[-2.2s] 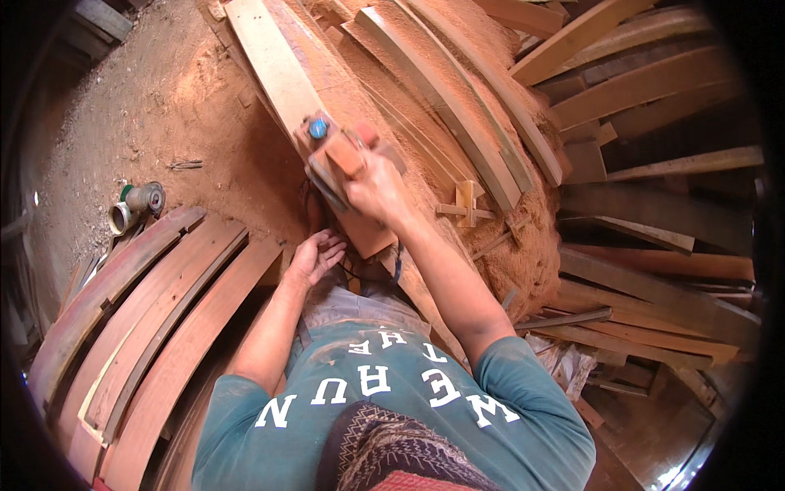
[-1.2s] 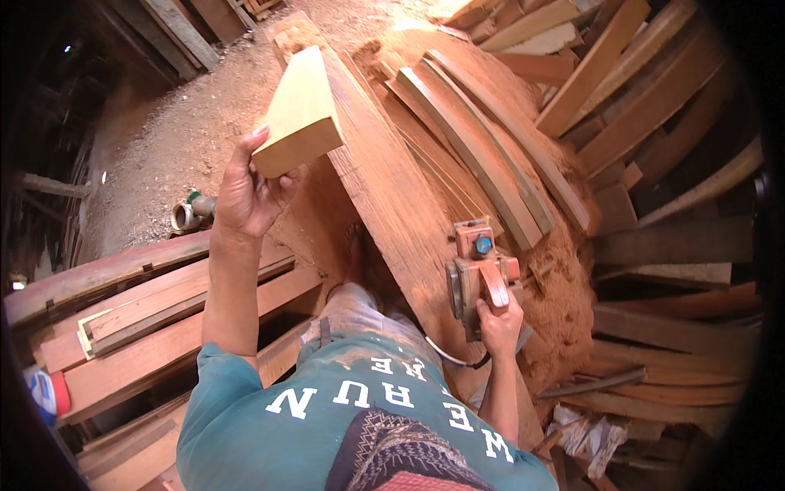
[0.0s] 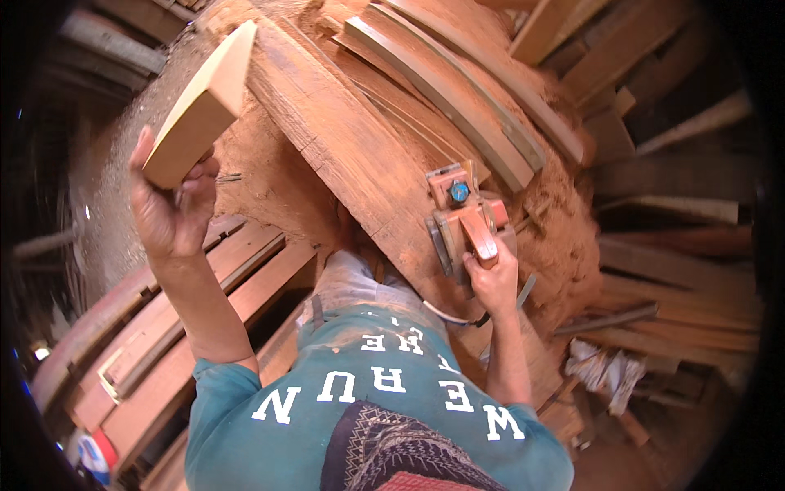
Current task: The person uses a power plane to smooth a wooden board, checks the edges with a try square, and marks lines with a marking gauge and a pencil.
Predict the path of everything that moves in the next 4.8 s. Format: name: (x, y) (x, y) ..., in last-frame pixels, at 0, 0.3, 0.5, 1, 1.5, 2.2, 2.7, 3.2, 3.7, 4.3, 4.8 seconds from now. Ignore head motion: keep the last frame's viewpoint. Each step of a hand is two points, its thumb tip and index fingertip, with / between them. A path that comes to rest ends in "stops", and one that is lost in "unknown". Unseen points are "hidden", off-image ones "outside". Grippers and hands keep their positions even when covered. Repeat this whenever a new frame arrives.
pale wooden board: (206, 104) (259, 66) (273, 54) (268, 52) (302, 123) (208, 115) (190, 103) (307, 141) (331, 121) stops
orange power planer with blue knob and cord: (469, 223) (466, 227) (462, 227) (457, 226) (460, 226) (439, 224) (438, 236) (451, 228) (407, 229) (390, 199) (341, 135)
left hand: (144, 131)/(190, 119) (171, 123)/(201, 104) (174, 124)/(204, 99) (167, 124)/(199, 99) (275, 186)/(295, 181) (144, 168)/(175, 159) (121, 136)/(157, 129) (321, 209)/(325, 208) (361, 216)/(360, 196) (371, 187)/(368, 158) (321, 128)/(322, 100)
right hand: (467, 255)/(473, 244) (469, 255)/(476, 239) (466, 252)/(472, 237) (459, 251)/(466, 239) (461, 252)/(467, 239) (442, 251)/(448, 235) (443, 263)/(449, 246) (451, 258)/(457, 241) (413, 257)/(419, 248) (398, 225)/(400, 215) (349, 153)/(353, 145)

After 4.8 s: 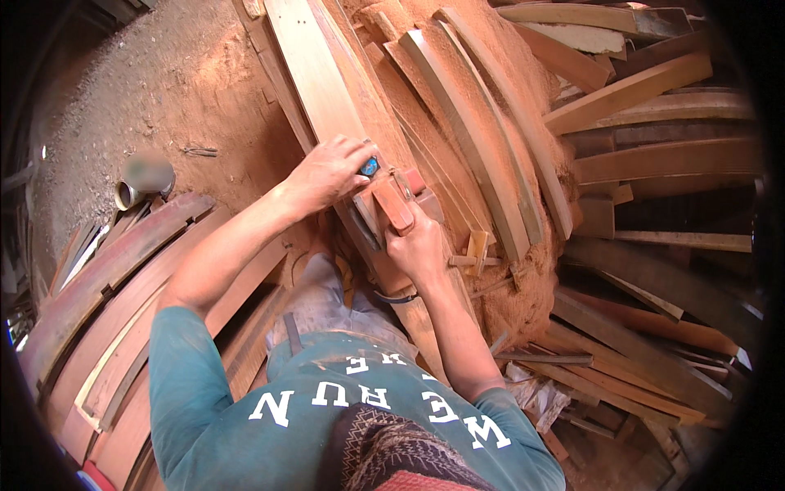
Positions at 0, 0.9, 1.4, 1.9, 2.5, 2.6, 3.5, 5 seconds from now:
pale wooden board: (331, 110) (331, 110) (331, 110) (331, 110) (331, 110) (331, 110) (331, 110) (317, 156)
orange power planer with blue knob and cord: (385, 200) (306, 31) (287, 0) (399, 267) (400, 282) (393, 266) (305, 72) (433, 323)
left hand: (361, 181)/(370, 148) (309, 227)/(301, 228) (271, 229)/(270, 227) (281, 275)/(292, 270) (287, 287)/(298, 280) (284, 286)/(294, 278) (253, 232)/(263, 226) (364, 151)/(301, 122)
right hand: (391, 224)/(395, 213) (316, 36)/(319, 35) outside (409, 296)/(413, 280) (408, 308)/(413, 303) (399, 292)/(405, 285) (314, 86)/(321, 80) (431, 354)/(433, 344)

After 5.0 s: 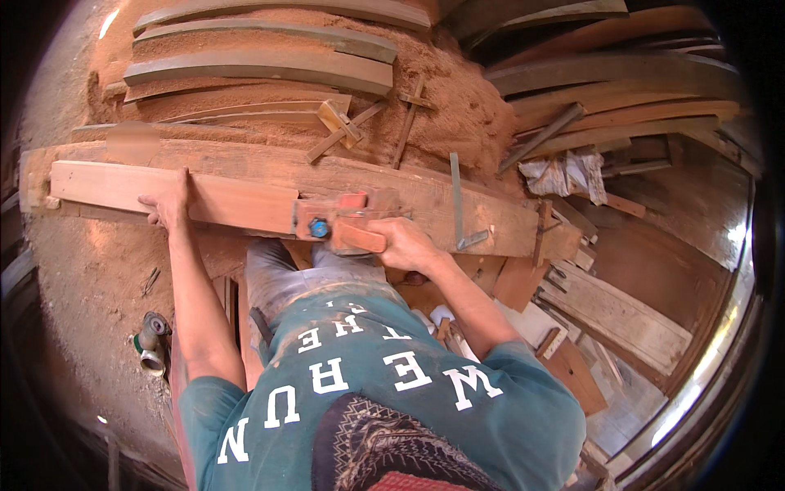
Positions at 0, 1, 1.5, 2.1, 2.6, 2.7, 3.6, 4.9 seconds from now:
pale wooden board: (190, 196) (179, 166) (192, 148) (211, 136) stops
orange power planer with blue knob and cord: (343, 225) (390, 212) stops
wooden marking gauge: (342, 126) (337, 118) (305, 107) (260, 139) (250, 130) (222, 126) (162, 126) (93, 124)
left hand: (185, 168)/(140, 205) (193, 165)/(145, 189) (193, 146)/(144, 176) (257, 198)/(194, 184) (259, 184)/(194, 180) (256, 183)/(192, 180) (192, 184)/(138, 191) (145, 171)/(111, 174)
right hand: (380, 248)/(372, 238) (338, 126)/(346, 111) (301, 101)/(311, 97) (264, 157)/(267, 126) (256, 168)/(259, 126) (230, 166)/(233, 122) (171, 161)/(177, 115) (98, 158)/(106, 115)

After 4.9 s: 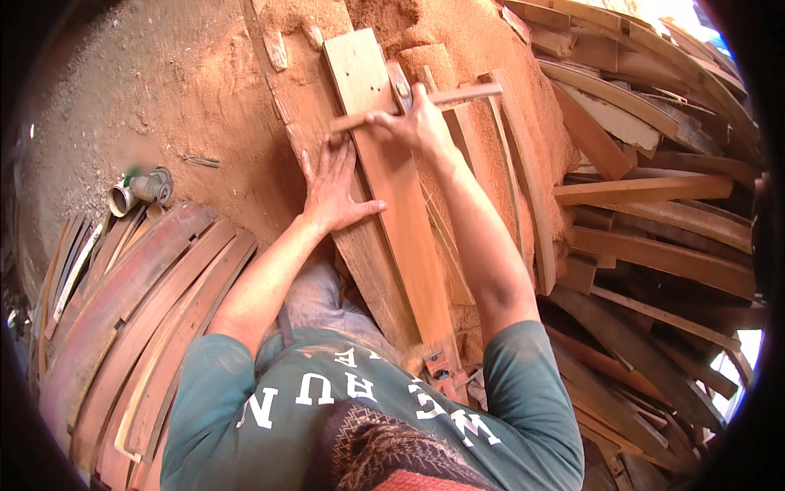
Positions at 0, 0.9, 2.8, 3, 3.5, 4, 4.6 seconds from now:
pale wooden board: (392, 178) (392, 178) (367, 182) (382, 187) (356, 174) (365, 253) (348, 261)
wooden marking gauge: (404, 96) (376, 17) hidden (463, 311) stops
right hand: (368, 125)/(412, 103) (349, 35)/(397, 21) (448, 314)/(456, 297) (432, 342)/(444, 329) (396, 332)/(412, 324) (448, 384)/(462, 368) (437, 380)/(457, 365)

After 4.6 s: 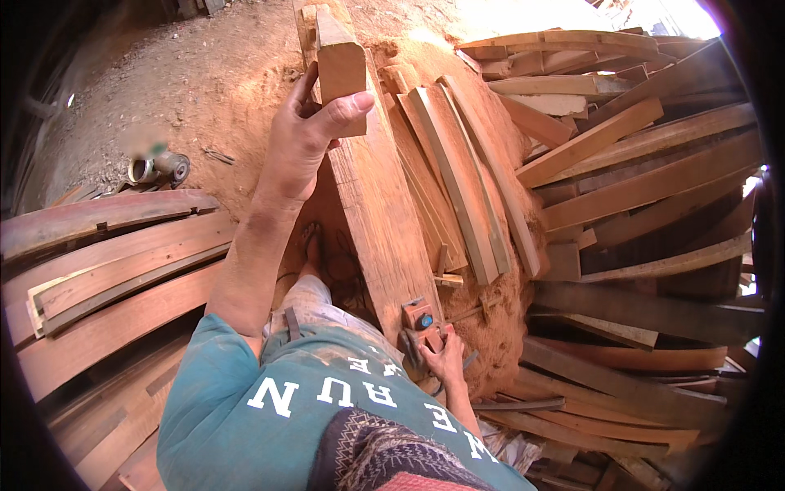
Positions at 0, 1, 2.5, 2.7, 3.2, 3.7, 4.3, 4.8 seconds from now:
pale wooden board: (340, 71) (348, 134) (348, 134) (348, 134) (348, 134) (348, 134) (348, 134) (355, 146)
orange power planer with blue knob and cord: (426, 334) (397, 263) (380, 189) (370, 144) (331, 37) (329, 34) (391, 246) (342, 66)
left hand: (369, 98)/(340, 72) (343, 238)/(350, 209) (373, 180)/(363, 162) (361, 136)/(361, 114) (272, 187)/(269, 176) (272, 199)/(270, 188) (339, 277)/(343, 263) (352, 249)/(380, 228)
right hand: (421, 346)/(444, 332) (397, 290)/(405, 280) (377, 214)/(383, 210) (368, 164)/(374, 163) (336, 36)/(337, 40) (330, 28)/(331, 33) (397, 279)/(400, 266) (347, 68)/(345, 66)

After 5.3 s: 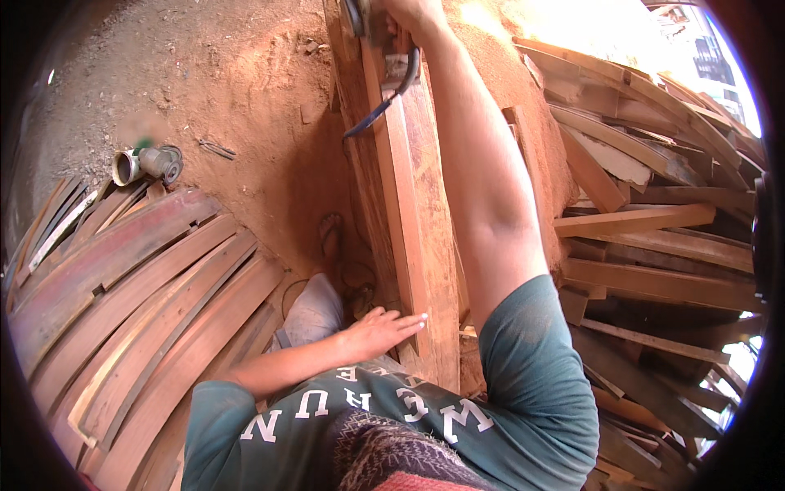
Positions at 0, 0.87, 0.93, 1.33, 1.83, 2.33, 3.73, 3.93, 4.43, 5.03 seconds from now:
pale wooden board: (397, 178) (400, 192) (398, 189) (397, 176) (399, 207) (400, 207) (401, 196) (406, 225) (402, 204) (402, 204)
orange power planer with blue knob and cord: (378, 18) (426, 264) (420, 241) (383, 43) (402, 137) (414, 189) (391, 53) (409, 156) (432, 330) (396, 43)
left hand: (392, 332)/(421, 319) (402, 380)/(416, 370) (403, 373)/(421, 362) (392, 342)/(422, 327) (397, 348)/(424, 331) (402, 361)/(425, 346) (387, 334)/(419, 321) (395, 347)/(419, 333) (330, 336)/(335, 319) (313, 304)/(311, 284)
right hand: outside/(378, 1) (436, 314)/(436, 298) (434, 268)/(430, 243) (387, 28)/(386, 26) (416, 137)/(402, 114) (432, 204)/(418, 172) (391, 13)/(378, 11) (417, 149)/(407, 127) (436, 360)/(441, 347) outside

